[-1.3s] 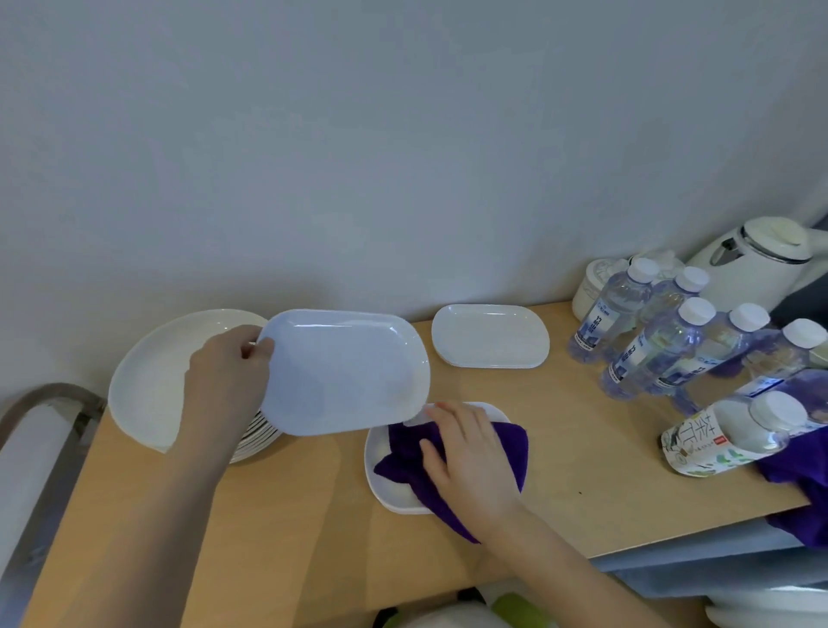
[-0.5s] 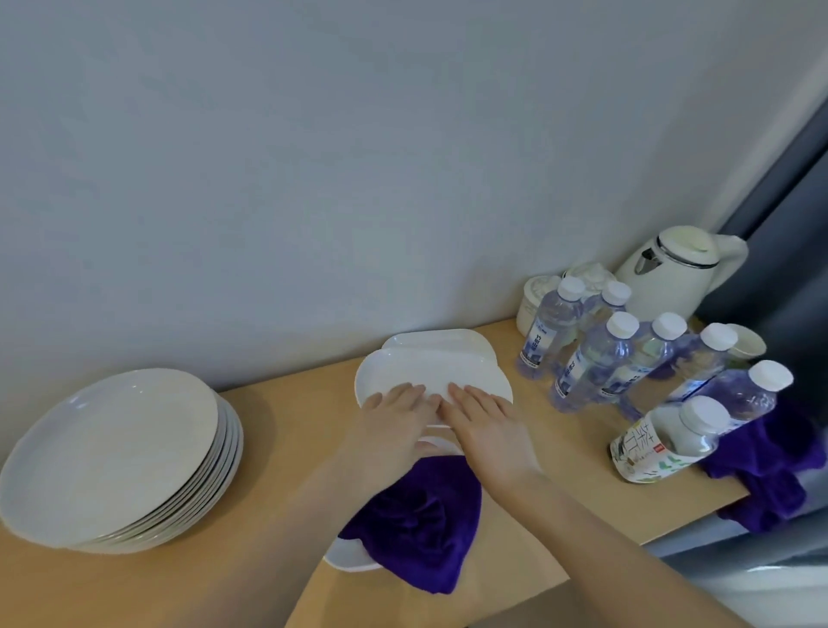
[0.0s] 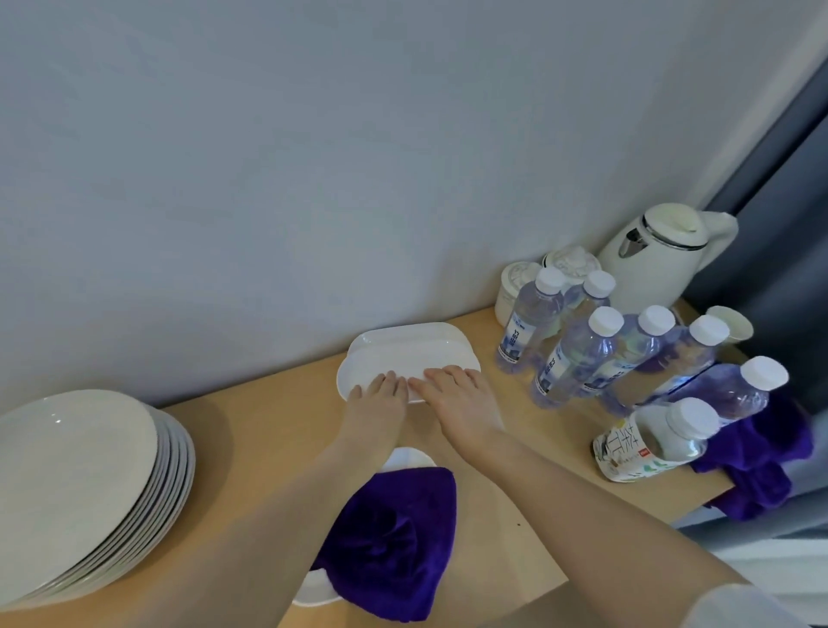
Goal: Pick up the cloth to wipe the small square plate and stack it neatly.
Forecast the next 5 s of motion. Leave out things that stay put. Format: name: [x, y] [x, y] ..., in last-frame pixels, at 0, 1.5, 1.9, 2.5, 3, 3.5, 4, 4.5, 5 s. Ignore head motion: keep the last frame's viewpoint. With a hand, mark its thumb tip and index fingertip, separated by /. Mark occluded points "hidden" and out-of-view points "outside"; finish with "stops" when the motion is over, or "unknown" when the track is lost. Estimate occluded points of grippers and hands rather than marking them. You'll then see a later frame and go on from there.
purple cloth: [392, 541] [392, 541] [392, 541] [393, 510] [412, 496] [378, 504] [419, 493] [399, 485] [373, 518]
left hand: [389, 411]/[400, 366] [353, 390]/[343, 371] [350, 383]/[345, 369] [281, 509]/[298, 482] [284, 515]/[303, 481] [280, 537]/[299, 494] [286, 534]/[315, 501] [283, 529]/[307, 497] [283, 537]/[309, 490]
right hand: [434, 400]/[411, 373] [456, 372]/[468, 345] [453, 368]/[459, 343] [327, 559]/[324, 496] [369, 496]/[363, 464] [292, 556]/[292, 505] [394, 596]/[364, 561] [337, 497]/[333, 459] [334, 600]/[315, 576]

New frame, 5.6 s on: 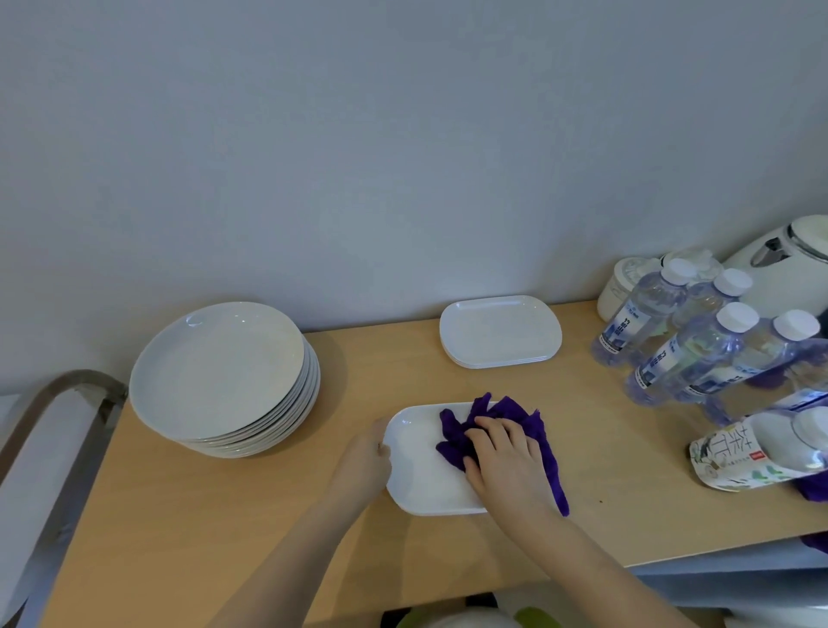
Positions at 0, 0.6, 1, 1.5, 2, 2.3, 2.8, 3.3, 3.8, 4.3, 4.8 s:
purple cloth: [502, 440] [497, 423] [497, 434] [494, 445] [494, 438] [489, 435] [494, 447] [475, 478] stops
small white square plate: [455, 458] [455, 458] [455, 458] [451, 457] [448, 455] [431, 445] [343, 399] [411, 341] [505, 344] [508, 333] [502, 330]
left hand: [390, 448]/[401, 417] [384, 468]/[394, 466] [389, 454]/[380, 451] [382, 453]/[376, 460] [375, 451]/[368, 455] [354, 429]/[353, 427] [255, 378]/[248, 372] [323, 339]/[330, 334] [470, 336]/[461, 322] [470, 378]/[493, 351] [480, 363]/[493, 343]
right hand: [470, 484]/[474, 454] [479, 453]/[488, 435] [461, 434]/[466, 418] [442, 453]/[447, 433] [458, 444]/[465, 433] [453, 426]/[458, 409] [441, 425]/[448, 396] [451, 387]/[447, 343] [531, 371]/[506, 331] [541, 354]/[520, 323] [543, 374]/[527, 349]

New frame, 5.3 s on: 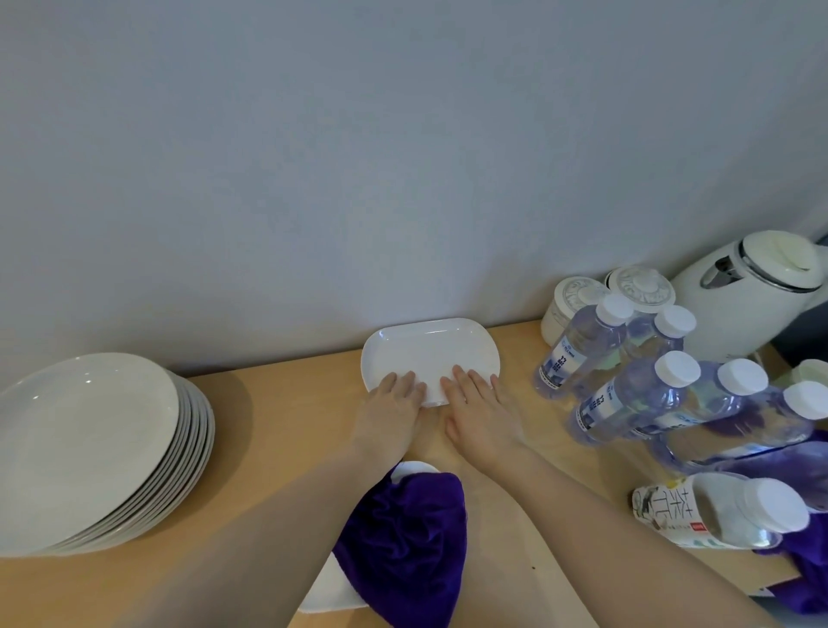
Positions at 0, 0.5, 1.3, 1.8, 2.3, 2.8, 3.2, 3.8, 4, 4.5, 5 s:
purple cloth: [408, 544] [408, 544] [402, 506] [385, 516] [388, 518] [435, 488] [386, 492] [429, 490] [431, 491] [429, 500] [414, 501]
small white square plate: [356, 563] [356, 563] [356, 563] [356, 563] [356, 563] [356, 563] [356, 563] [356, 563] [356, 563] [344, 544] [338, 538]
left hand: [417, 401]/[420, 377] [330, 426]/[338, 406] [304, 603]/[286, 505] [307, 603]/[290, 491] [272, 532]/[289, 503] [266, 545]/[303, 503] [274, 531]/[296, 493] [281, 547]/[284, 512] [275, 549]/[271, 529] [286, 534]/[252, 561] [266, 519]/[264, 518]
right hand: [450, 410]/[446, 372] [406, 468]/[399, 445] [321, 517]/[329, 462] [298, 613]/[305, 549] [284, 624]/[298, 577] [375, 523]/[383, 496] [294, 506]/[306, 473] [367, 534]/[362, 505] [379, 510]/[375, 476] [369, 569]/[361, 532] [356, 553]/[354, 517]

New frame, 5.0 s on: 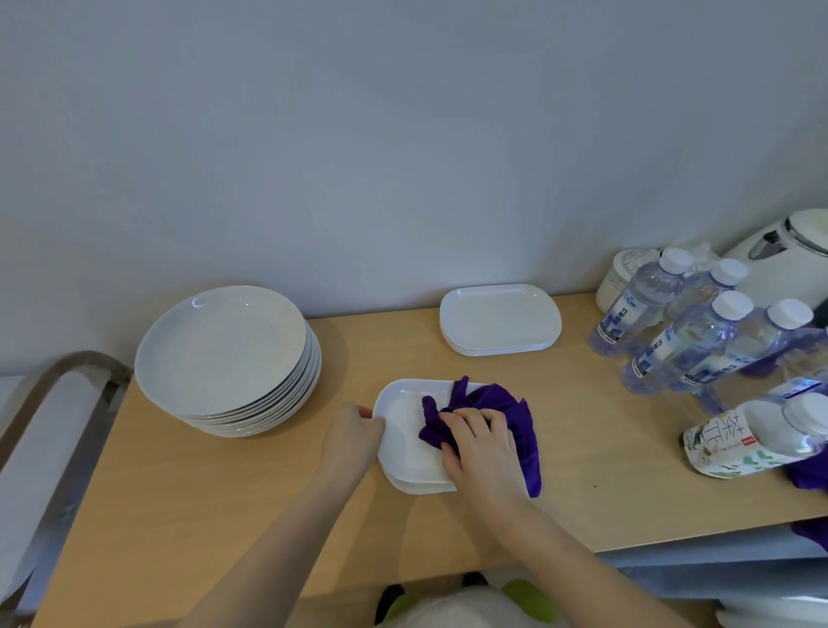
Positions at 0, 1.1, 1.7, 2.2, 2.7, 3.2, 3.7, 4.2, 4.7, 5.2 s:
purple cloth: [489, 427] [488, 427] [479, 456] [479, 456] [479, 456] [479, 456] [479, 456] [479, 456] [474, 439] [476, 426]
small white square plate: [440, 433] [354, 426] [405, 376] [480, 355] [507, 324] [508, 313] [501, 316] stops
left hand: [376, 419]/[375, 419] [284, 405]/[283, 435] [316, 371]/[329, 386] [416, 337]/[400, 321] [473, 365]/[501, 328] [485, 342]/[502, 319] [502, 344]/[493, 322] [490, 351]/[482, 325] [423, 442]/[421, 414] [424, 488]/[395, 403]
right hand: [450, 452]/[447, 424] [447, 420]/[456, 393] [431, 429]/[428, 389] [510, 410]/[497, 382] [532, 375]/[522, 352] [531, 340]/[517, 315] [511, 345]/[512, 319] [511, 342]/[507, 319] [456, 426]/[455, 395] [449, 435]/[458, 392]

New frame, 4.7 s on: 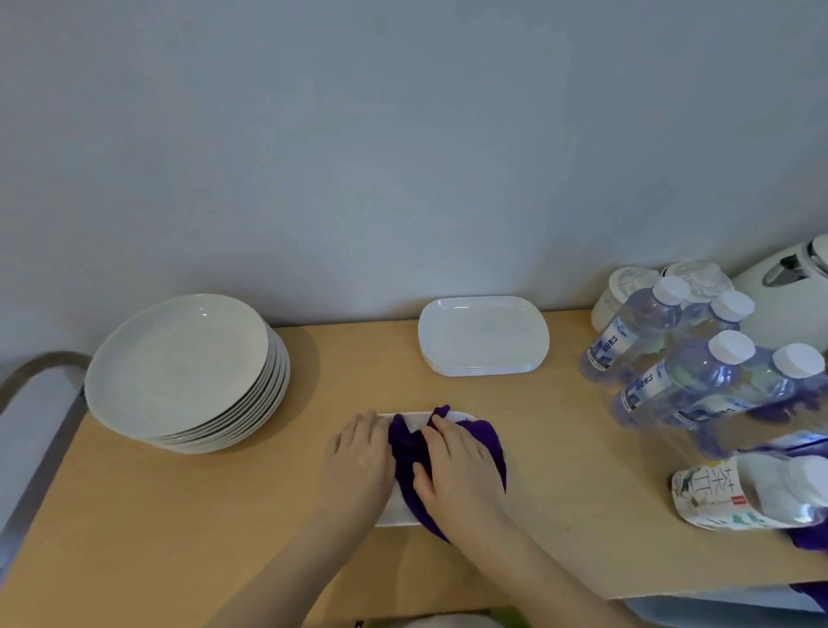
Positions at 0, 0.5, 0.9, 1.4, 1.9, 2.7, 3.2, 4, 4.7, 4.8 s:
purple cloth: [442, 466] [447, 452] [428, 464] [458, 455] [420, 446] [478, 456] [446, 465] [439, 466] [451, 456] [456, 458]
small white square plate: [408, 473] [408, 473] [408, 473] [408, 473] [408, 473] [408, 473] [408, 473] [425, 475] [356, 442] [338, 433]
left hand: [383, 470]/[383, 441] [377, 523]/[355, 429] [375, 521]/[352, 426] [375, 518]/[348, 427] [380, 520]/[346, 414] [383, 510]/[360, 425] [383, 526]/[372, 429] [359, 430]/[357, 428] [296, 403]/[298, 400] [275, 391]/[277, 387]
right hand: [416, 458]/[421, 422] [410, 465]/[425, 418] [360, 481]/[370, 429] [417, 492]/[432, 448] [357, 461]/[356, 422] [440, 507]/[436, 469] [388, 527]/[385, 490] [392, 521]/[389, 492] [410, 512]/[408, 487] [408, 495]/[411, 469]

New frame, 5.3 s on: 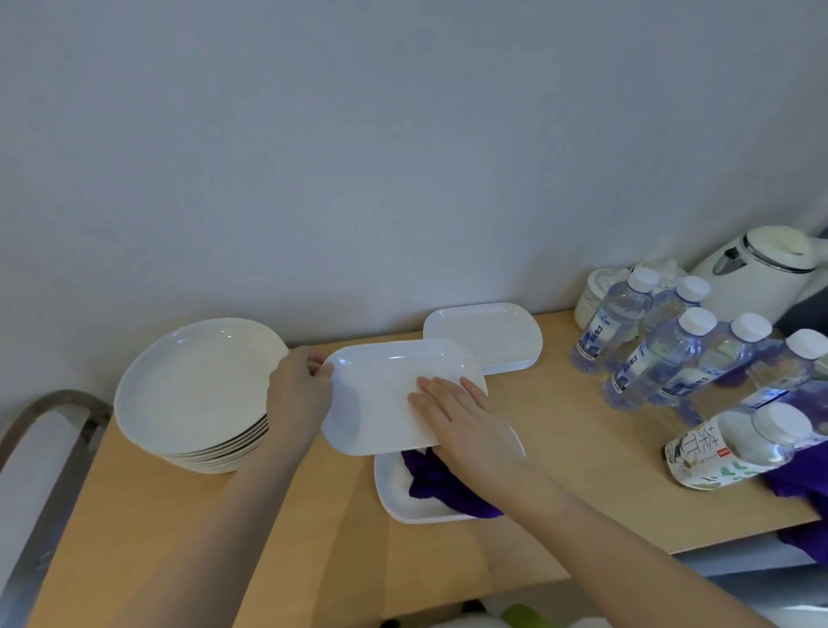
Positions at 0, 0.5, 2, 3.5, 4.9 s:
purple cloth: [446, 484] [446, 484] [446, 484] [464, 466] [441, 469]
small white square plate: [402, 395] [457, 366] [485, 337] stops
left hand: [325, 360]/[326, 358] [480, 405]/[469, 354] [489, 365]/[477, 338] [425, 448]/[416, 428] [413, 509]/[385, 415]
right hand: [433, 444]/[421, 400] [492, 425]/[478, 384] [496, 359]/[497, 335] [447, 452]/[448, 419] [394, 494]/[392, 455]

